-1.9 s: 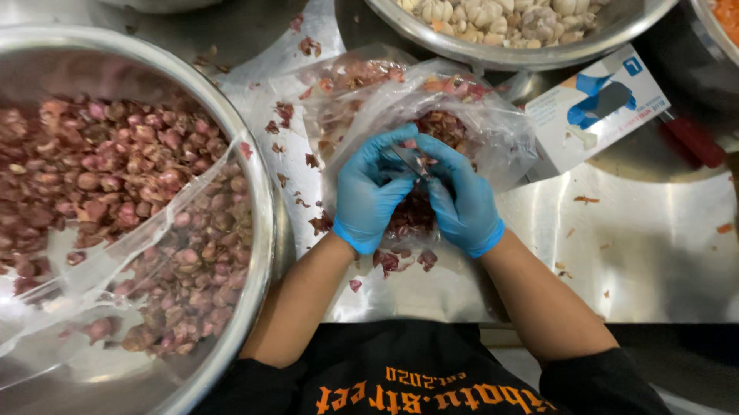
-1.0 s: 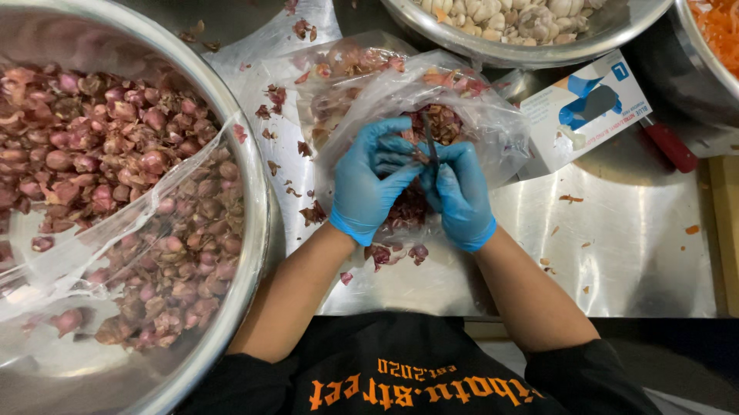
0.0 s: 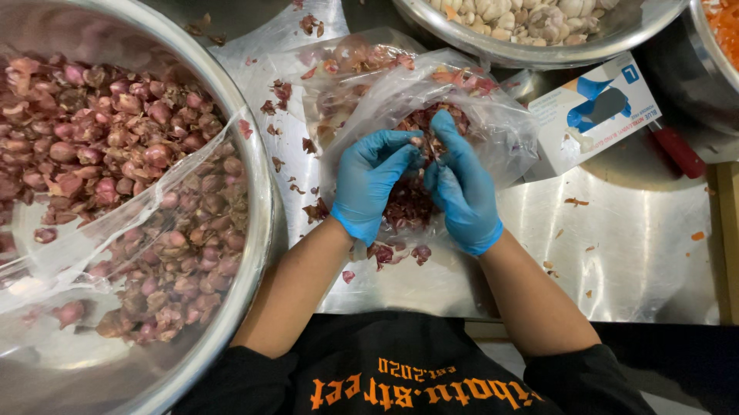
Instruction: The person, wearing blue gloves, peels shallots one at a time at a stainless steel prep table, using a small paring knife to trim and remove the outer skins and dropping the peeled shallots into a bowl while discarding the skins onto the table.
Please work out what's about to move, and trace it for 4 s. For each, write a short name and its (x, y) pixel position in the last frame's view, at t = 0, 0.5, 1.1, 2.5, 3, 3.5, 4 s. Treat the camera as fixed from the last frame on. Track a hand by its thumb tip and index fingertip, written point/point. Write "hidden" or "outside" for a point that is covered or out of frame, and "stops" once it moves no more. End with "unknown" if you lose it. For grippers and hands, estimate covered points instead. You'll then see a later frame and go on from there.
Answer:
left hand: (409, 150)/(415, 138) (409, 154)/(411, 143) (411, 153)/(413, 142) (410, 150)/(414, 134) (411, 152)/(415, 138) (406, 143)/(403, 128) (402, 145)/(400, 128)
right hand: (440, 171)/(440, 124) (434, 173)/(428, 126) (433, 172)/(425, 131) (436, 167)/(429, 127) (433, 170)/(432, 133) (436, 172)/(430, 136) (428, 177)/(422, 142)

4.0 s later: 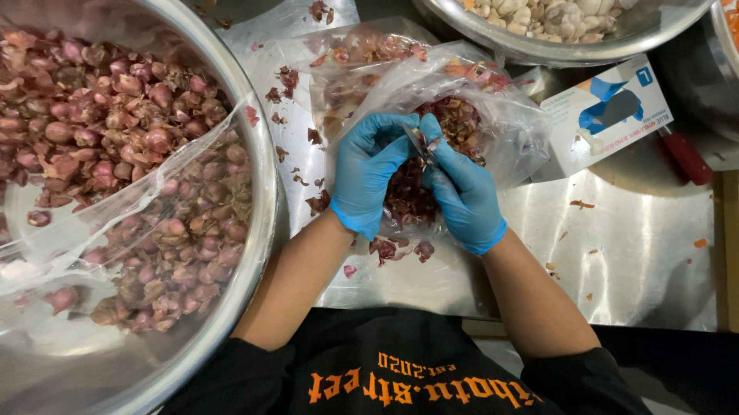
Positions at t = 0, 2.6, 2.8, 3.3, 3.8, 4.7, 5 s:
small paring knife: (426, 158) (488, 153) (488, 142) (513, 108) (509, 92) (483, 91) (483, 85)
left hand: (409, 142)/(408, 125) (173, 156)/(121, 126) (100, 203)/(33, 180) (158, 242)/(71, 204) (193, 154)/(212, 67) (99, 112)/(86, 68) (156, 78)/outside
right hand: (434, 176)/(430, 140) (489, 161)/(480, 132) (488, 144)/(478, 117) (516, 102)/(500, 79) (514, 91)/(494, 61) (485, 92)/(469, 65) (486, 88)/(468, 58)

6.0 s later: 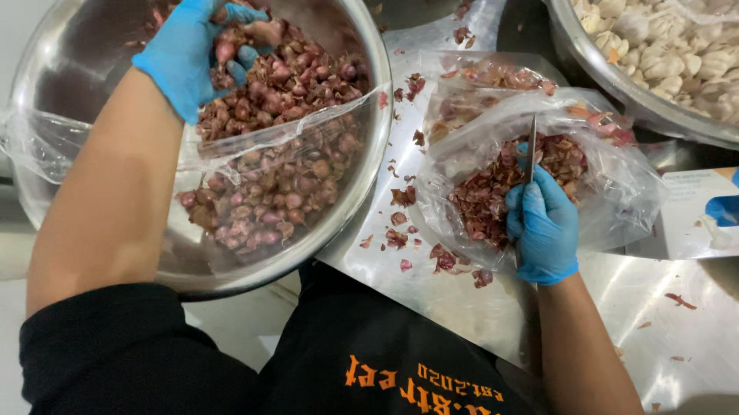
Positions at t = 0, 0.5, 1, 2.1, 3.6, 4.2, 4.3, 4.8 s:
small paring knife: (528, 184) (527, 184) (500, 233) (540, 209) (525, 199) (536, 198) (541, 199) (529, 204)
handful of red shallots: (234, 48) (221, 73) (470, 174) (483, 186) (470, 205) stops
left hand: outside/(249, 18) (205, 4)/(251, 54) (476, 123)/(497, 141) (484, 158)/(490, 152) (504, 161)/(518, 175) (502, 165)/(509, 171) (510, 169)/(512, 175) (506, 174)/(524, 180)
right hand: (529, 185)/(523, 158) (527, 187)/(520, 156) (466, 230)/(495, 207) (511, 195)/(536, 177) (496, 192)/(523, 170) (510, 192)/(527, 171) (505, 192)/(533, 173) (501, 196)/(520, 179)

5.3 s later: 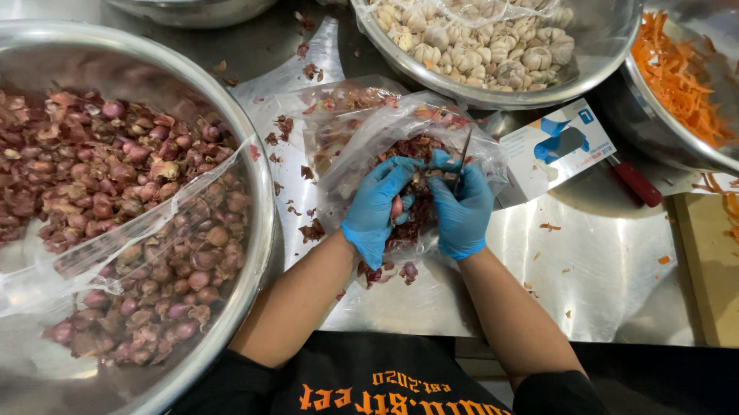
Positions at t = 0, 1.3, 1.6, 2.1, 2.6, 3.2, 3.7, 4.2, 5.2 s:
small paring knife: (458, 180) (453, 181) (468, 179) (453, 189) (457, 184) (481, 177) (454, 246) (544, 229) hidden
handful of red shallots: (398, 204) (402, 188) (398, 202) (400, 209) (404, 207) (359, 175) (306, 269) (330, 247) (309, 297)
clear plastic bag of shallot skins: (411, 174) (411, 174) (411, 174) (411, 174) (411, 174) (411, 174) (411, 174) (425, 161) (403, 214)
small brown-skinned shallot: (420, 176) (426, 176) (427, 157) (424, 178) (432, 174) hidden hidden hidden hidden
left hand: (405, 171)/(413, 170) (420, 182)/(421, 167) (399, 165)/(421, 156) (413, 174)/(418, 174) (418, 183)/(423, 178) (345, 146)/(353, 163) (330, 267)/(327, 257) (349, 224)/(356, 226) (339, 294)/(339, 297)
right hand: (434, 181)/(442, 164) (431, 183)/(430, 167) (444, 183)/(459, 156) (426, 193)/(429, 170) (432, 183)/(431, 176) (455, 165)/(455, 161) (450, 271)/(443, 230) (520, 230)/(521, 215) (409, 210)/(387, 191)

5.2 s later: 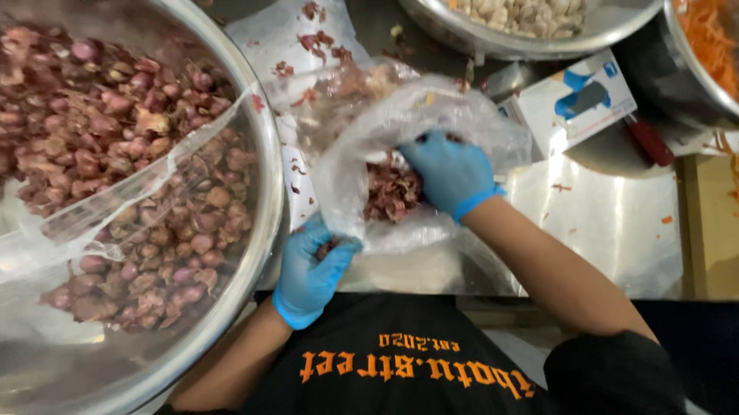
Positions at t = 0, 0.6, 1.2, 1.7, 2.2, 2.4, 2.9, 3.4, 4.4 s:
small paring knife: hidden hidden hidden (442, 81) (449, 165) (473, 155) (481, 158) (449, 169) (440, 166)
handful of red shallots: (326, 249) (321, 227) (325, 244) (365, 196) (410, 143) (395, 139) (417, 160) (415, 165) (414, 173)
clear plastic bag of shallot skins: (416, 167) (427, 129) (431, 164) (420, 145) (430, 151) stops
pink oval shallot: hidden hidden hidden hidden (412, 160) (434, 145) (435, 146) (442, 150) (432, 163)
left hand: (354, 245)/(354, 248) (343, 223)/(346, 218) (363, 245)/(333, 253) (437, 188)/(438, 198) (402, 119)/(414, 126) (408, 129)/(410, 123) (439, 158)/(440, 135) (440, 157)/(440, 150) (439, 169)/(434, 162)
right hand: (421, 164)/(400, 144) (461, 171)/(443, 126) (447, 169)/(431, 130) (417, 96)/(404, 78) (412, 167)/(416, 146) (441, 159)/(447, 133) (447, 158)/(451, 140) (450, 170)/(449, 133) (449, 168)/(440, 155)

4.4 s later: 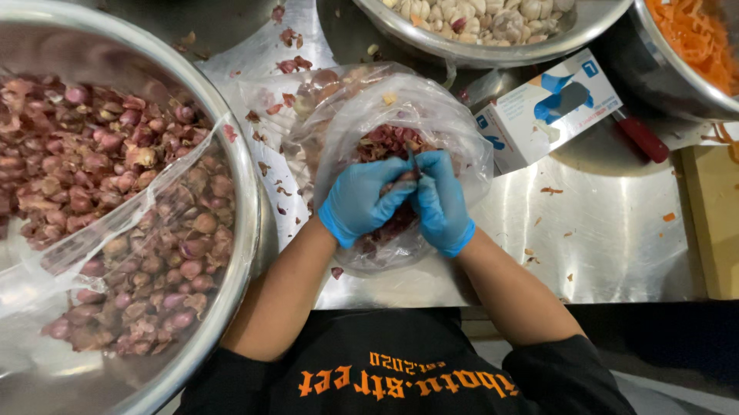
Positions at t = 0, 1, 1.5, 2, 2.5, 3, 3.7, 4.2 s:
small paring knife: (418, 179) (432, 172) (414, 174) (412, 172) (416, 167) (415, 170) (404, 172) (405, 166)
handful of red shallots: (390, 188) (378, 176) (374, 172) (375, 171) (367, 162) (371, 171) (374, 171) (377, 170)
pink oval shallot: (408, 176) (400, 160) (396, 155) (397, 153) (393, 143) (396, 152) (389, 148) (388, 148)
left hand: (414, 182)/(411, 175) (404, 166)/(404, 158) (401, 165)/(398, 160) (399, 161)/(398, 152) (387, 150)/(390, 138) (402, 167)/(402, 146) (391, 164)/(395, 139) (393, 162)/(393, 132)
right hand: (425, 181)/(418, 168) (444, 164)/(419, 160) (416, 187)/(408, 140) (415, 173)/(403, 137) (420, 163)/(401, 138) (423, 165)/(400, 146) (411, 180)/(403, 132) (408, 180)/(398, 134)

